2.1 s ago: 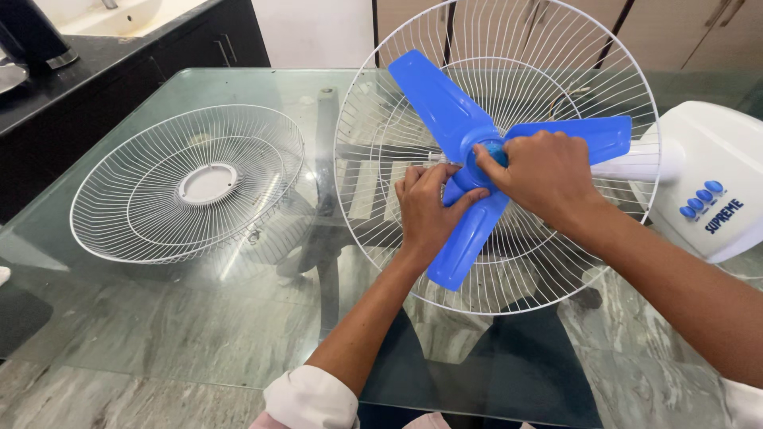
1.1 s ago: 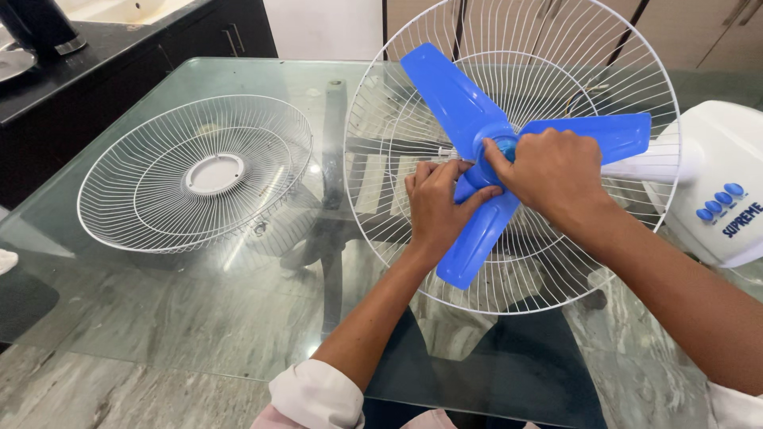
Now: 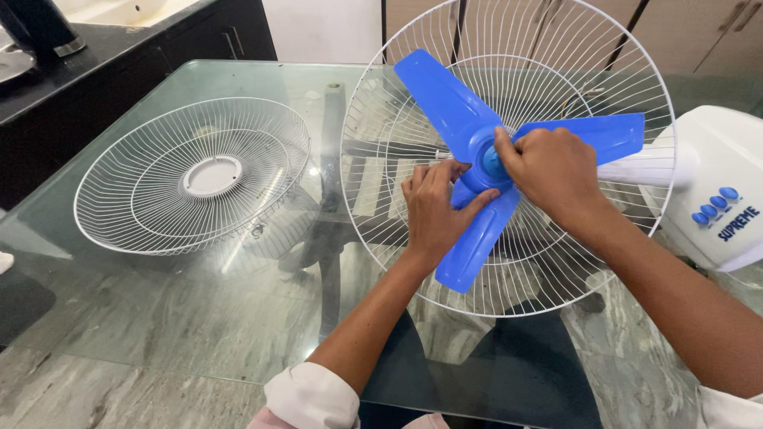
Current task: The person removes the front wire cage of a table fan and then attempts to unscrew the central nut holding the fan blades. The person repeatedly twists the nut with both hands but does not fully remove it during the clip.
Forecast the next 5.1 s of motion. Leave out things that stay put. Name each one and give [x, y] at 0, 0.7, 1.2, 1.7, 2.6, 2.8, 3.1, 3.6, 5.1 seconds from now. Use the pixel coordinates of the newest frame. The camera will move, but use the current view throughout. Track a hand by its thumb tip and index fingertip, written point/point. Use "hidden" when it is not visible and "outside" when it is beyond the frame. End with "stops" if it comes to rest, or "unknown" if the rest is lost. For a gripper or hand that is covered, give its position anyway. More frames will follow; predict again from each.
light blue plastic blade nut: [497, 161] [512, 164] [507, 160] [508, 166] [510, 160] stops
blue three-blade fan propeller: [492, 158] [510, 161] stops
left hand: [499, 197]/[466, 169] [517, 182]/[524, 141] [491, 179]/[494, 145] [491, 183]/[471, 181] [493, 187]/[479, 189] stops
right hand: [497, 132]/[521, 170] [529, 182]/[541, 165] [509, 190]/[521, 128] [494, 190]/[503, 157] [510, 193]/[494, 154] [524, 189]/[498, 154] [527, 182]/[506, 155] [526, 178]/[506, 152] [559, 169]/[497, 162]

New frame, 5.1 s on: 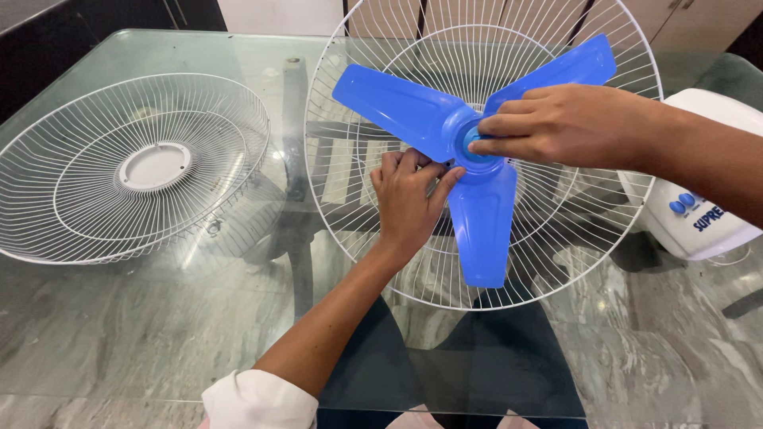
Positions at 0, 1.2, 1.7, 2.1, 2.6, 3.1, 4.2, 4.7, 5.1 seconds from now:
right hand: [529, 151]/[465, 144] [481, 126]/[523, 146] [494, 161]/[487, 133] [464, 122]/[515, 141] [509, 166]/[459, 137] [468, 138]/[519, 141] [471, 146]/[515, 142] [500, 124]/[504, 182] [524, 146]/[460, 142]

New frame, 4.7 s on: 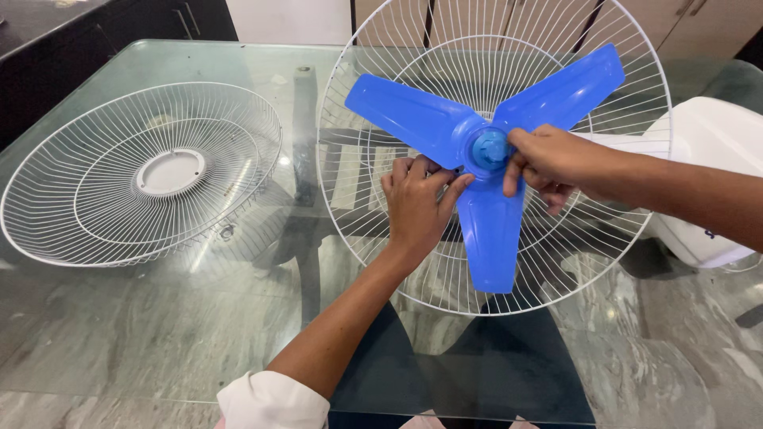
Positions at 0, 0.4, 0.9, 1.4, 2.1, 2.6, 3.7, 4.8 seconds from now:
right hand: [509, 132]/[512, 190] [532, 155]/[469, 150] [487, 172]/[505, 133] [482, 133]/[525, 175] [496, 175]/[501, 137] [493, 129]/[531, 174] [480, 146]/[526, 149] [505, 172]/[490, 144]

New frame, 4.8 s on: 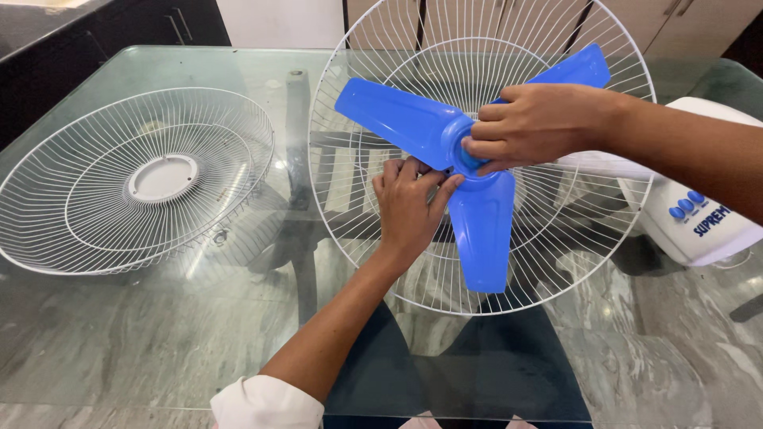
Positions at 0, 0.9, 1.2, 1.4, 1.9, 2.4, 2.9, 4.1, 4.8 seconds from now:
left hand: [461, 183]/[446, 181] [459, 184]/[423, 163] [461, 182]/[451, 143] [463, 179]/[458, 138] [480, 182]/[468, 133] [467, 184]/[459, 132] [474, 181]/[460, 131] [466, 175]/[465, 129] [467, 179]/[460, 133]
right hand: [494, 174]/[478, 146] [456, 160]/[494, 164] [460, 174]/[488, 136] [464, 171]/[481, 127] [479, 174]/[484, 157] [462, 183]/[489, 128] [475, 182]/[500, 154] [467, 187]/[506, 135] [471, 183]/[510, 142]

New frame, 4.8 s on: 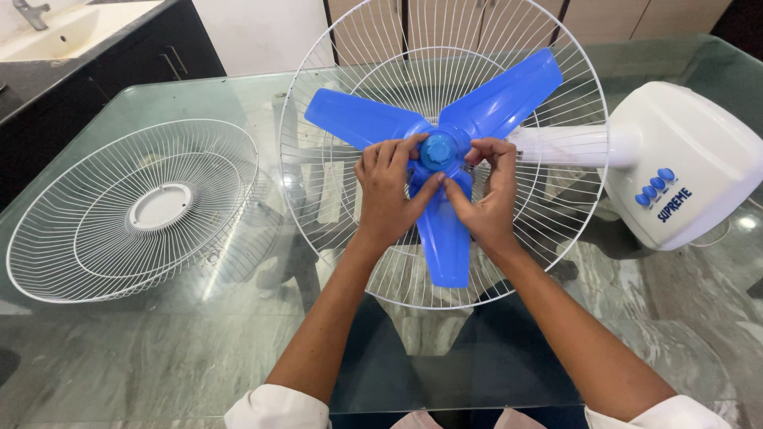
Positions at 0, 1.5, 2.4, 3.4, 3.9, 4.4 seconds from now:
left hand: [438, 177]/[426, 135] [426, 162]/[421, 138] [444, 178]/[422, 131] stops
right hand: [444, 181]/[474, 139] [456, 180]/[469, 142] [461, 180]/[478, 140] [463, 178]/[475, 141] [441, 186]/[464, 124] [460, 176]/[478, 139]

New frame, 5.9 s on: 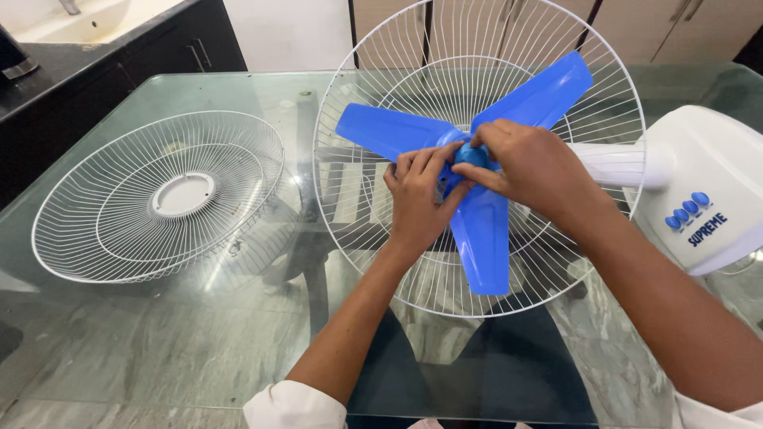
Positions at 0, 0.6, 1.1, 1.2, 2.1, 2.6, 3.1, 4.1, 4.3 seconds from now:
left hand: [472, 183]/[458, 144] [463, 174]/[458, 142] [465, 177]/[456, 145] [467, 178]/[454, 146] [462, 172]/[457, 155] stops
right hand: [461, 170]/[482, 148] [494, 171]/[474, 133] [460, 167]/[514, 162] [459, 156]/[512, 172] [495, 160]/[465, 147] [458, 166]/[508, 164] [482, 180]/[466, 148] [474, 180]/[473, 134] [478, 180]/[466, 140]

